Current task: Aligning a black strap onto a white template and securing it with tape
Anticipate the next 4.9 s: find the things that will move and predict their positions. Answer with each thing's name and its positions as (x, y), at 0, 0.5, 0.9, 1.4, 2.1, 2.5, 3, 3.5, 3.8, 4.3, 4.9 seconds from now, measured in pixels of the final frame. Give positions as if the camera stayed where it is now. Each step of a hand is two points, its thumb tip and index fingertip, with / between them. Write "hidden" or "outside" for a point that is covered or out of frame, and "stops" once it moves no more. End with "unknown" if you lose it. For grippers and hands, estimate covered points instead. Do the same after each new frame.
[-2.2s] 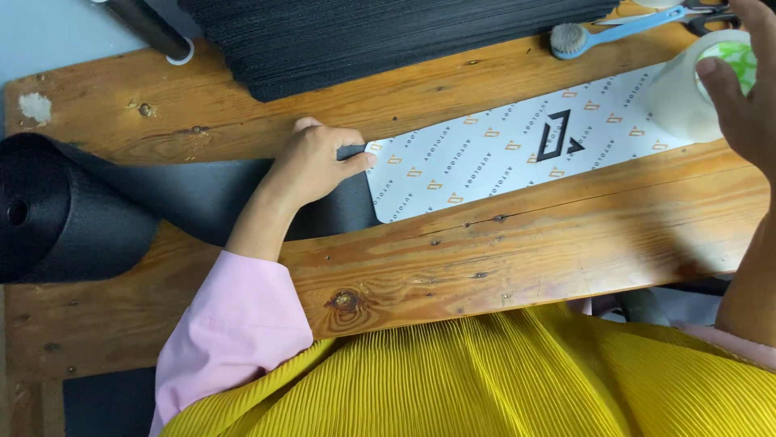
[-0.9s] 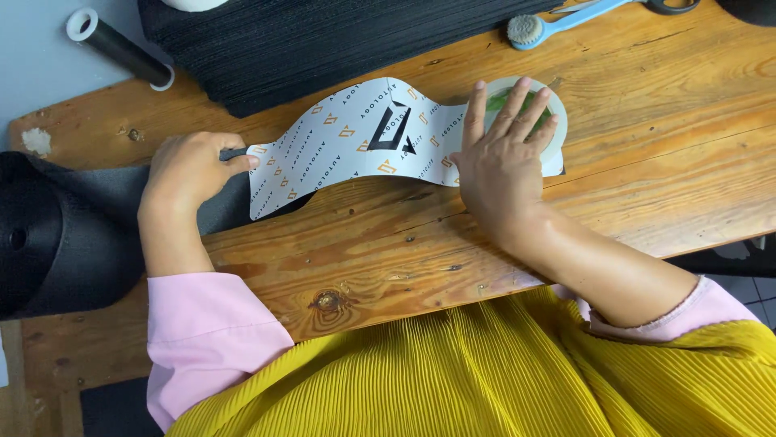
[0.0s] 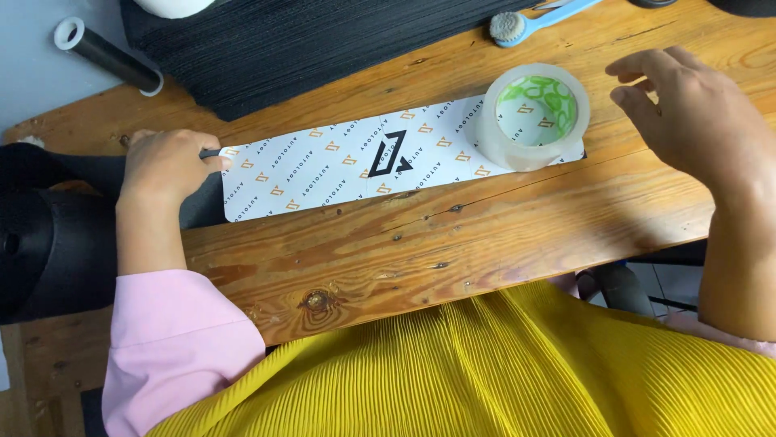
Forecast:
right hand: (623, 93)/(617, 74) (584, 102)/(555, 71) (587, 97)/(570, 93) (564, 87)/(548, 73) (560, 89)/(548, 86) (561, 87)/(547, 88) (567, 89)/(555, 89) (581, 87)/(569, 76) (582, 67)/(568, 71) (568, 85)/(558, 81) (562, 85)/(556, 77)

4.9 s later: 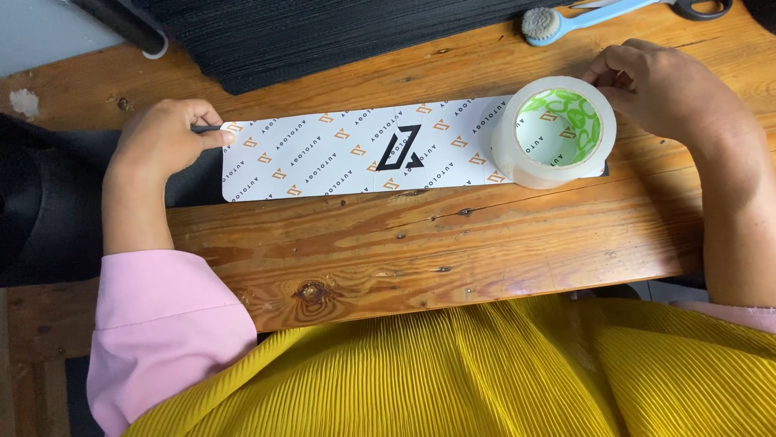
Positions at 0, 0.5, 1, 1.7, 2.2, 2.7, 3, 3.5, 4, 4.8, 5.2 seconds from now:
white printed template card: (407, 148) (409, 148) (449, 161) (507, 137) (539, 118) (545, 119) (544, 120) (547, 120) (551, 117) (543, 123) (546, 123)
clear tape roll with green core: (554, 132) (539, 131) (593, 134) hidden hidden (693, 78) (655, 88) stops
left hand: (230, 139)/(219, 133) (232, 142)/(221, 136) (270, 165)/(257, 162) (324, 164)/(314, 162) (347, 143)/(346, 141) (355, 144)/(347, 140) (359, 144)/(348, 142) (377, 146)/(367, 142) (374, 143)/(380, 132) (372, 139)/(371, 134) (380, 140)/(363, 139)
right hand: (595, 93)/(589, 84) (510, 200)/(491, 122) (571, 184)/(561, 105) unknown

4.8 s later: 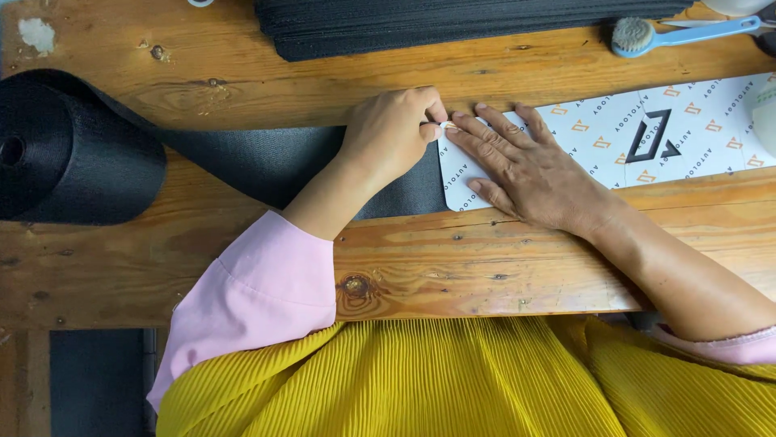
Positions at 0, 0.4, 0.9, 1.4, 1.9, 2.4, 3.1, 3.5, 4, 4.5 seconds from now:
roll of black strap: (70, 151) (70, 151) (70, 151) (70, 151) (70, 151) (79, 142) (87, 119) (85, 136) (97, 163) (81, 183)
left hand: (439, 128)/(439, 123) (443, 130)/(424, 126) (448, 129)/(424, 139) (437, 127)/(430, 131) (151, 102)/(73, 35) (64, 202)/(52, 108) (90, 153)/(69, 92) (76, 97)/(32, 74) (103, 122)/(20, 91) (147, 109)/(21, 43)
right hand: (468, 184)/(451, 130) (470, 183)/(451, 131) (471, 186)/(451, 133) (451, 186)/(451, 146) (449, 177)/(444, 137) (452, 181)/(448, 139) stops

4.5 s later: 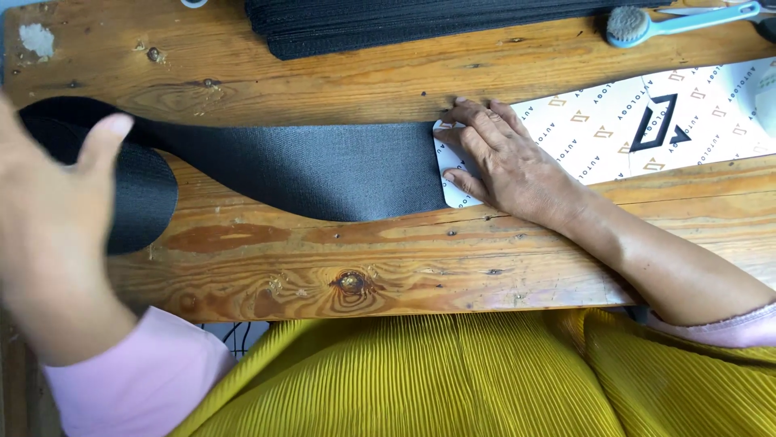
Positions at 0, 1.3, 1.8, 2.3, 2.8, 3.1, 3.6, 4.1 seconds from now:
left hand: (138, 109)/(10, 46) (428, 119)/(422, 120) (437, 126)/(418, 135) (442, 122)/(414, 136) (441, 122)/(427, 134) (440, 127)/(422, 134) (444, 130)/(428, 132) (430, 141)/(421, 130)
right hand: (446, 174)/(443, 131) (445, 173)/(440, 128) (445, 172)/(446, 140) (448, 172)/(450, 144) (445, 172)/(450, 147) (443, 172)/(447, 147) (439, 173)/(449, 142) (459, 162)/(466, 125)

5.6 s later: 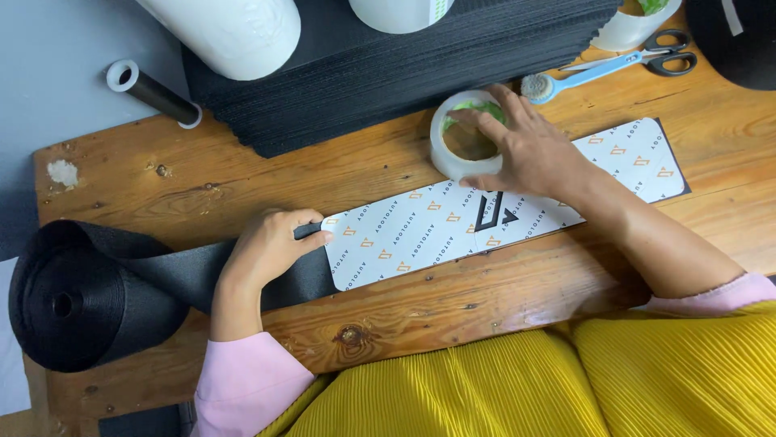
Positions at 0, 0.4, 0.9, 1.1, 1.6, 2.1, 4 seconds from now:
right hand: (467, 188)/(461, 112) (666, 108)/(678, 118) (652, 149)/(644, 152) (650, 151)/(643, 153) (655, 152)/(667, 157) (659, 152)/(677, 157) (667, 145)/(675, 139)

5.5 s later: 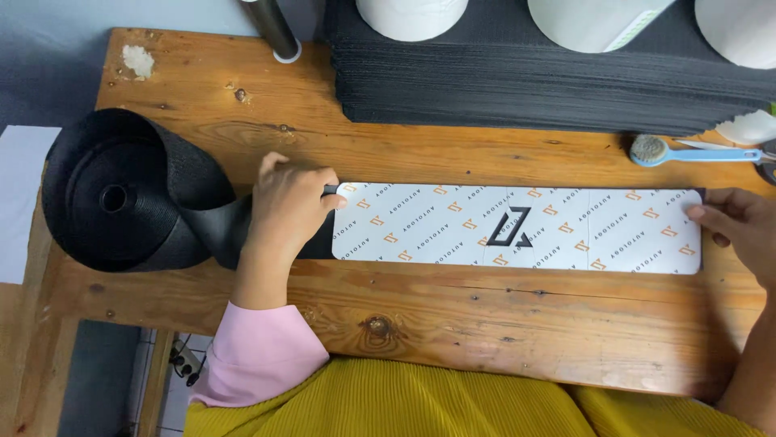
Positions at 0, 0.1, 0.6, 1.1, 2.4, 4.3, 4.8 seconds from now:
white printed template card: (514, 227) (514, 224) (515, 221) (516, 223) (516, 223) (605, 225) (624, 226)
left hand: (342, 201)/(331, 191) (344, 200)/(333, 188) (340, 202)/(331, 191) (344, 199)/(334, 188) (344, 200)/(335, 190) (422, 199)/(416, 192) (440, 199)/(436, 194)

